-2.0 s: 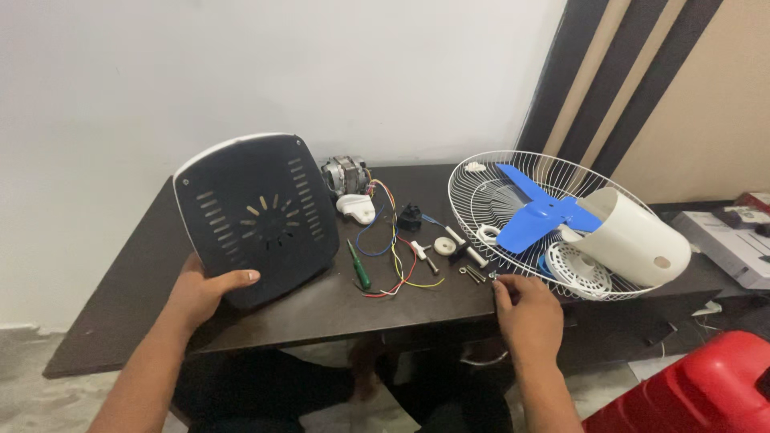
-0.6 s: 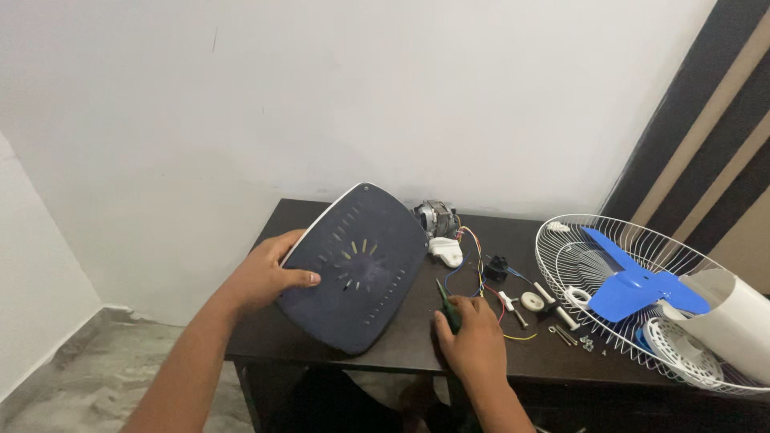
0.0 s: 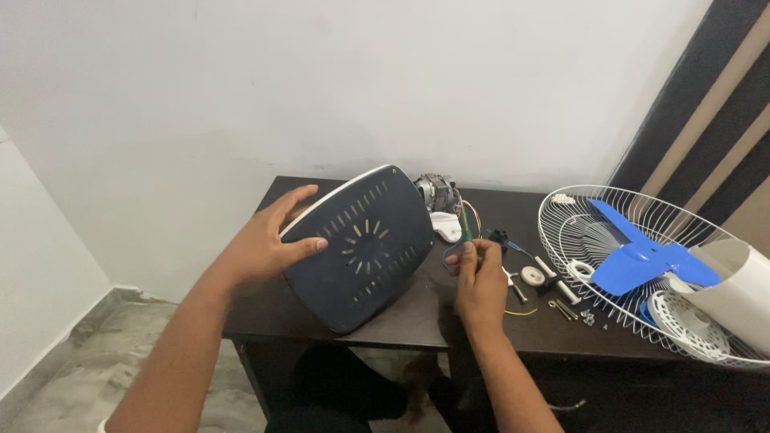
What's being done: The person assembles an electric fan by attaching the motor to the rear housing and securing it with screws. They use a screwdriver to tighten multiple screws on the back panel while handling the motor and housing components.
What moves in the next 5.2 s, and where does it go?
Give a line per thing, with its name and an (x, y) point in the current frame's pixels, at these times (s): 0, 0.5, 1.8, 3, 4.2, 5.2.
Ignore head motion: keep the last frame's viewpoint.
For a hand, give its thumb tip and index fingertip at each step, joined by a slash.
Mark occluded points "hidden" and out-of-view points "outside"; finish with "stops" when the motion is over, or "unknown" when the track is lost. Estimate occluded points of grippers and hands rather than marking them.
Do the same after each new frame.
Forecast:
black and white fan base: (359, 248) (364, 257) (387, 224) (396, 223) (389, 225) (390, 229)
green screwdriver: (466, 231) (442, 244) (446, 257) (401, 334) (383, 321) (388, 323)
left hand: (326, 245)/(315, 189) (328, 312)/(311, 277) (367, 256)/(354, 230) (378, 272)/(376, 262) (377, 270)/(372, 270) (380, 280)/(370, 274)
right hand: (469, 246)/(468, 249) (439, 251)/(448, 254) (439, 261)/(446, 248) (391, 336)/(397, 330) (384, 338)/(386, 325) (385, 314)/(390, 317)

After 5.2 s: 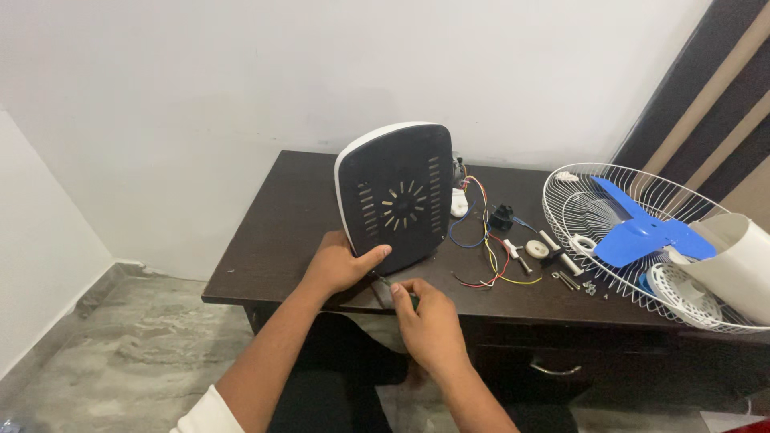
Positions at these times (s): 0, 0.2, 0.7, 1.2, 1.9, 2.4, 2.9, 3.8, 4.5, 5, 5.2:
right hand: (394, 279)/(398, 282) (391, 293)/(391, 289) (397, 295)/(394, 280) (389, 293)/(391, 281) (395, 284)/(397, 286) (389, 303)/(389, 288) (389, 289)/(397, 285) (399, 279)/(403, 287) (405, 280)/(399, 298) (392, 295)/(394, 287) (391, 296)/(397, 295)

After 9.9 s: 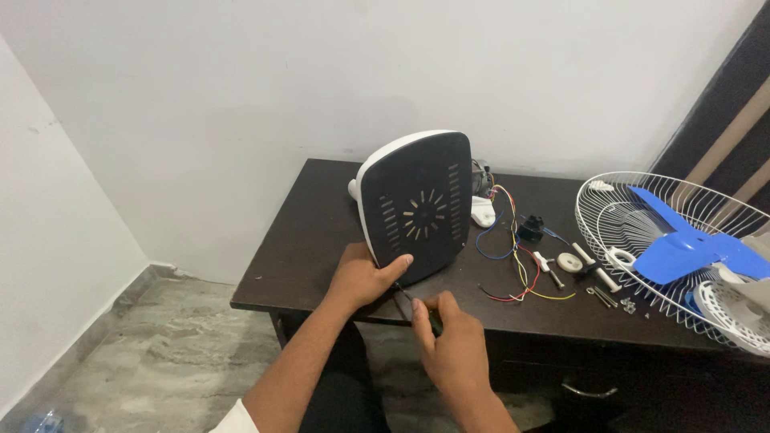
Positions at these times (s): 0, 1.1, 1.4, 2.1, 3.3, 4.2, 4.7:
green screwdriver: (421, 309) (424, 313) (419, 309) (419, 310) (422, 302) (408, 299) (408, 299)
right hand: (416, 305)/(426, 310) (415, 310)/(424, 308) (417, 307)/(425, 311) (417, 309)/(421, 306) (424, 308)/(421, 294) (396, 292)/(404, 286) (397, 290)/(403, 282)

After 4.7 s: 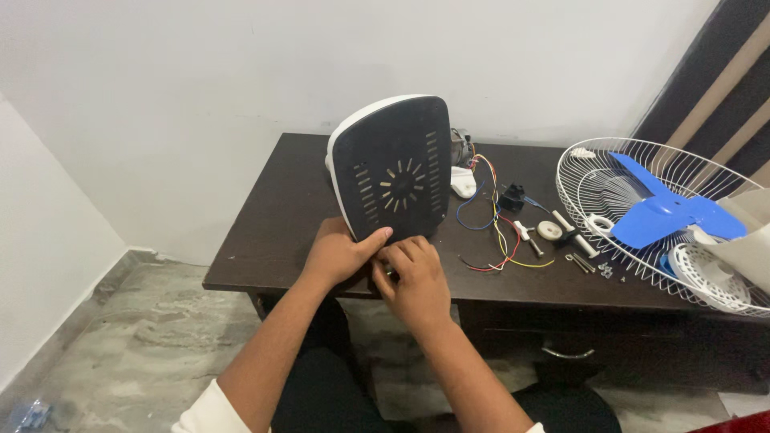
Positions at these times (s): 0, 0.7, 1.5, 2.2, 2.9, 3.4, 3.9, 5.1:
small metal screw: hidden hidden hidden (605, 277) (619, 277) (624, 278) (625, 280) hidden
left hand: (387, 229)/(382, 232) (388, 231)/(383, 230) (387, 230)/(381, 231) (380, 238)/(368, 238) (380, 236)/(364, 234) (381, 237)/(365, 234) (382, 237)/(368, 233) (354, 216)/(330, 203)
right hand: (376, 264)/(382, 256) (379, 266)/(384, 259) (390, 259)/(388, 247) (607, 283)/(616, 272) (620, 286)/(624, 277) (628, 289)/(633, 276) (632, 290)/(635, 281) (415, 292)/(417, 282)

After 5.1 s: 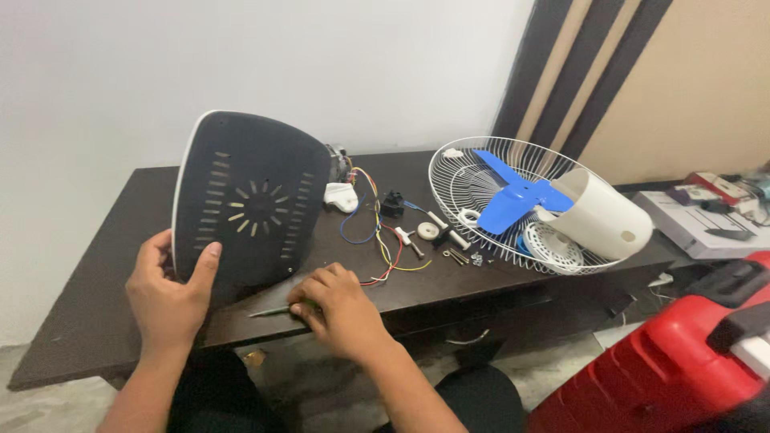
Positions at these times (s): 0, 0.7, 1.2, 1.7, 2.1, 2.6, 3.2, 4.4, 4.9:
black and white fan base: (249, 201) (245, 201) (284, 199) (293, 196) (293, 196) (293, 196) (293, 196) (289, 200) (284, 197)
green screwdriver: (289, 309) (301, 263) (298, 267) (306, 276) (313, 275) (310, 279) (301, 257) (300, 269) (283, 269)
left hand: (212, 246)/(182, 236) (196, 266)/(177, 237) (229, 259)/(211, 248) (234, 256)/(216, 244) (235, 254)/(218, 240) (233, 260)/(215, 233) (212, 289)/(225, 241) (260, 239)/(254, 247) (258, 241)/(241, 248)
right hand: (294, 313)/(295, 302) (313, 272)/(309, 280) (308, 277)/(305, 277) (307, 286)/(308, 279) (304, 280)/(301, 272) (301, 284)/(302, 273) (301, 254)/(298, 259) (292, 268)/(290, 269) (291, 270)/(289, 266)

